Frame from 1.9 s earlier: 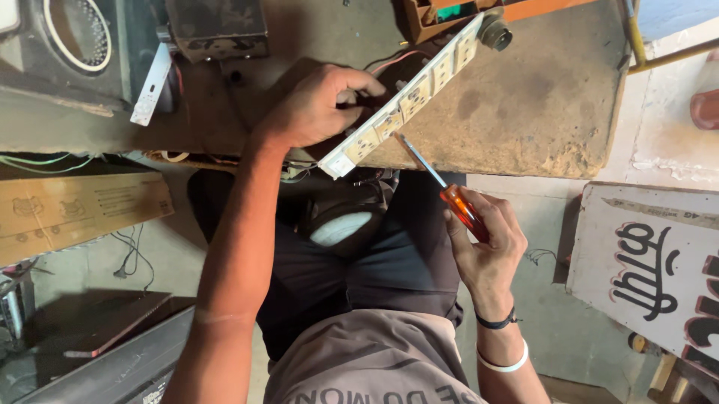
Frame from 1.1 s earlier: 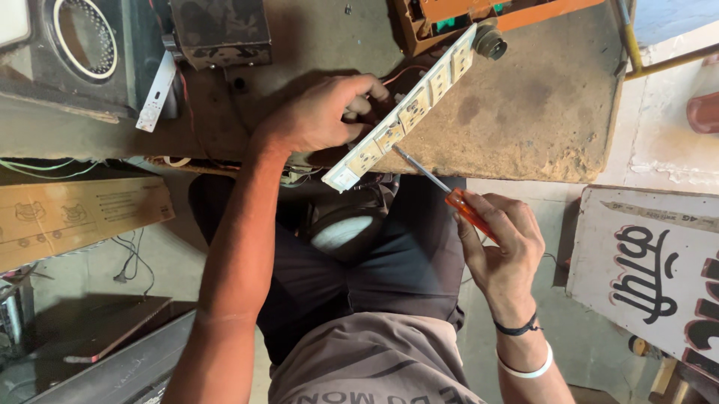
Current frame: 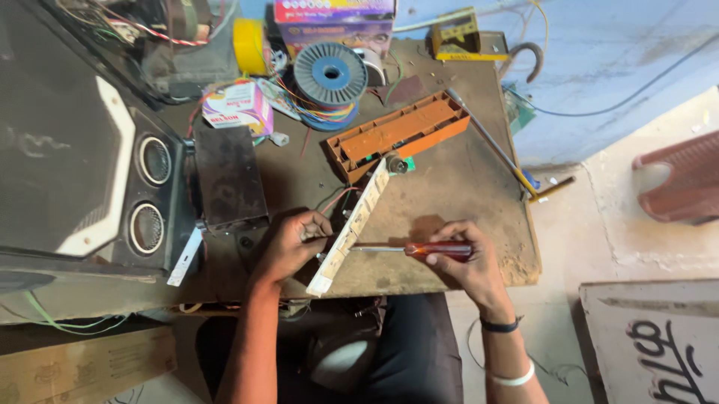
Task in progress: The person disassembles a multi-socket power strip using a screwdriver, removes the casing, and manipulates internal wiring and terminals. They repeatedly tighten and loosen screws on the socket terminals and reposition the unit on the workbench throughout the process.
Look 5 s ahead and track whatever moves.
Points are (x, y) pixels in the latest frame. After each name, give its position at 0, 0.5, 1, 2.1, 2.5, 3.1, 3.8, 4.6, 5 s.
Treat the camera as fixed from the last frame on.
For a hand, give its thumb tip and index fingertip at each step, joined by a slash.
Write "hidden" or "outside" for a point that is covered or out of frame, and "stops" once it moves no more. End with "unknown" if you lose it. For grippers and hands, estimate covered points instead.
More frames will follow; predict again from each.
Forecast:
white multi-socket power strip panel: (354, 227) (350, 207) (355, 213) (365, 208) stops
red-handled screwdriver: (416, 249) (432, 228) (423, 236) (421, 258) (421, 251) (405, 217) (389, 219) (386, 212) (393, 208)
left hand: (334, 243)/(335, 231) (335, 223)/(333, 218) (327, 218)/(338, 210) (408, 278)/(408, 314) (347, 317)/(358, 343) (305, 220)/(334, 231) (319, 203)/(334, 232) (319, 187)/(320, 217) (340, 171)/(344, 212)
right hand: (430, 254)/(444, 232) (451, 229)/(478, 213) (440, 230)/(470, 231) (416, 227)/(414, 233) (438, 202)/(432, 213) (439, 196)/(430, 194) (428, 197)/(419, 195) (410, 201)/(410, 197) (417, 204)/(410, 206)

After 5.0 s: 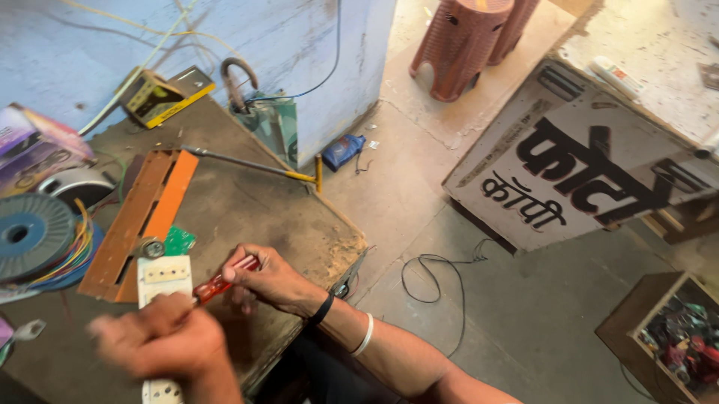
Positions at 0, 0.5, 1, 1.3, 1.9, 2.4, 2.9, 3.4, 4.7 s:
white multi-socket power strip panel: (166, 305) (166, 305) (168, 327) (172, 315) (174, 318) (170, 321) (169, 321) (169, 320) (164, 325)
red-handled screwdriver: (204, 292) (216, 289) (229, 278) (245, 283) (226, 300) (229, 298) (231, 288) (218, 309) (202, 342)
left hand: (101, 318)/(152, 342) (126, 314)/(172, 317) (164, 381)/(123, 382) (175, 362)/(151, 348) (172, 365)/(152, 347) (173, 366)/(150, 348) stops
right hand: (227, 268)/(228, 269) (232, 275)/(234, 267) (251, 270)/(257, 252) (258, 281)/(271, 241) (242, 298)/(245, 270) (244, 295)/(251, 265) (240, 280)/(255, 251) (232, 307)/(215, 262) (233, 332)/(204, 290)

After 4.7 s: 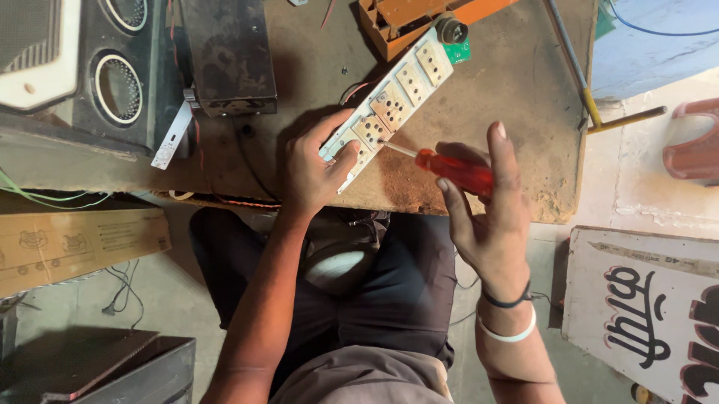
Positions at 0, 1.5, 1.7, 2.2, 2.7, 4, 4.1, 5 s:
red-handled screwdriver: (430, 160) (445, 171) (434, 189) (430, 188) (435, 193) (440, 188) (446, 191) (439, 185)
left hand: (355, 143)/(349, 112) (366, 147)/(355, 100) (366, 147)/(356, 100) (365, 151)/(361, 96) (365, 151)/(370, 108) (372, 150)/(366, 103) (373, 148)/(367, 101) (376, 133)/(365, 110)
right hand: (443, 176)/(506, 130) (460, 193)/(469, 173) (443, 214)/(454, 190) (438, 212)/(442, 198) (448, 206)/(437, 196) (450, 205)/(447, 172) (451, 210)/(453, 179) (437, 201)/(443, 174)

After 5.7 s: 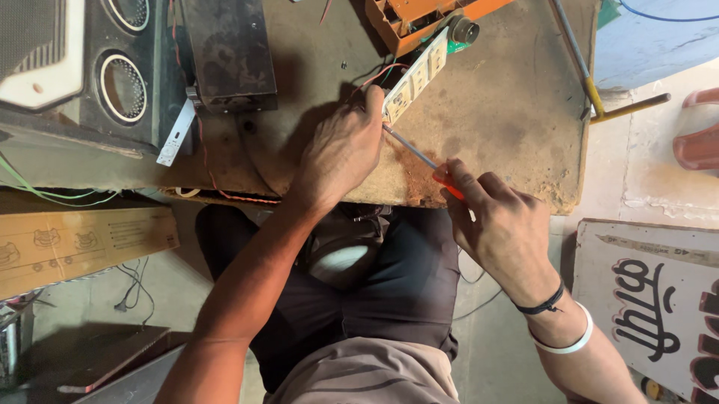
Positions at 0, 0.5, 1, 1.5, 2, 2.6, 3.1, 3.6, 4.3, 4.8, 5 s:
white multi-socket power strip panel: (399, 101) (405, 103) (385, 103) (389, 105) stops
red-handled screwdriver: (443, 176) (444, 189) (427, 210) (412, 203) (413, 204) (409, 221) (402, 224) (400, 224) (412, 215) stops
left hand: (373, 121)/(370, 108) (389, 140)/(381, 113) (348, 160)/(343, 128) (353, 152)/(344, 130) (355, 154)/(348, 135) (356, 158)/(352, 130) (358, 160)/(356, 127) (358, 163)/(354, 121) (349, 160)/(338, 115) (347, 154)/(340, 124) (351, 159)/(346, 128)
right hand: (448, 196)/(450, 163) (464, 185)/(434, 196) (440, 221)/(434, 207) (414, 219)/(427, 202) (414, 222)/(429, 206) (416, 231)/(409, 213) (404, 239)/(413, 213) (401, 243)/(408, 213) (419, 227)/(409, 215) (414, 229)/(423, 207) (416, 229)/(425, 209)

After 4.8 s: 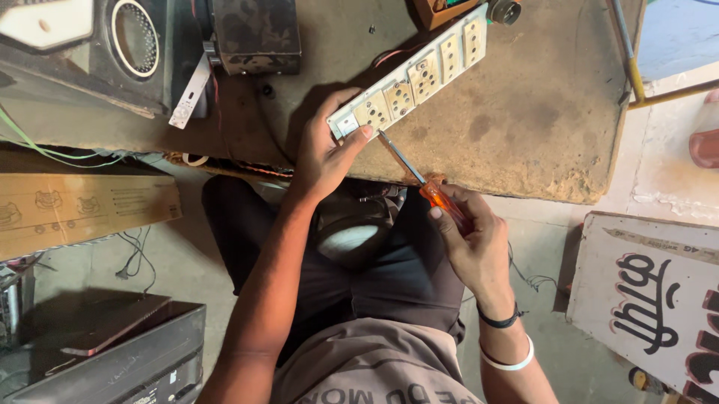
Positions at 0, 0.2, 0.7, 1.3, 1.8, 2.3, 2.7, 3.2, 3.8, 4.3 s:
white multi-socket power strip panel: (418, 79) (419, 82) (426, 93) (422, 86) (415, 87) (413, 89) (414, 85) (416, 93) stops
red-handled screwdriver: (431, 193) (435, 194) (423, 202) (420, 204) (408, 202) (407, 205) (407, 206) (419, 204) (421, 201) (416, 203)
left hand: (370, 128)/(363, 95) (374, 133)/(370, 100) (373, 142)/(378, 113) (369, 133)/(375, 110) (360, 126)/(367, 111) (362, 131)/(369, 111) (361, 128)/(364, 110) (370, 137)/(366, 119) stops
right hand: (434, 211)/(444, 188) (437, 211)/(447, 190) (427, 218)/(431, 194) (420, 223)/(430, 193) (431, 207)/(404, 203) (406, 218)/(412, 193) (411, 222)/(400, 205) (417, 219)/(428, 196) stops

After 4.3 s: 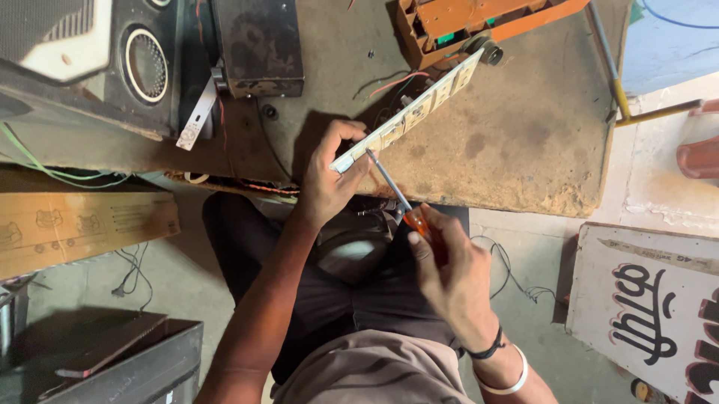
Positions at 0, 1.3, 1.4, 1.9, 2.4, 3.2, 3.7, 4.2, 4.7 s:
white multi-socket power strip panel: (411, 114) (396, 105) (409, 117) (433, 135) (431, 123) (435, 125) (432, 126) (426, 124) (425, 125)
red-handled screwdriver: (415, 219) (480, 155) (517, 117) (529, 89) (560, 92) (554, 79) (538, 84) (527, 62) (526, 62)
orange plastic casing: (483, 22) (483, 22) outside outside outside stops
left hand: (373, 154)/(361, 139) (374, 150)/(360, 137) (384, 161)/(375, 146) (404, 191)/(413, 161) (387, 124)/(392, 116) (438, 102)/(449, 77) (435, 91)/(441, 76) (427, 89)/(435, 74) (426, 89)/(434, 72)
right hand: (416, 235)/(427, 212) (485, 174)/(485, 159) (519, 139)/(524, 122) (537, 111)/(546, 97) (598, 101)/(624, 84) (593, 72)/(675, 54) (566, 81)/(645, 64) (526, 70)/(609, 14) (527, 64)/(596, 3)

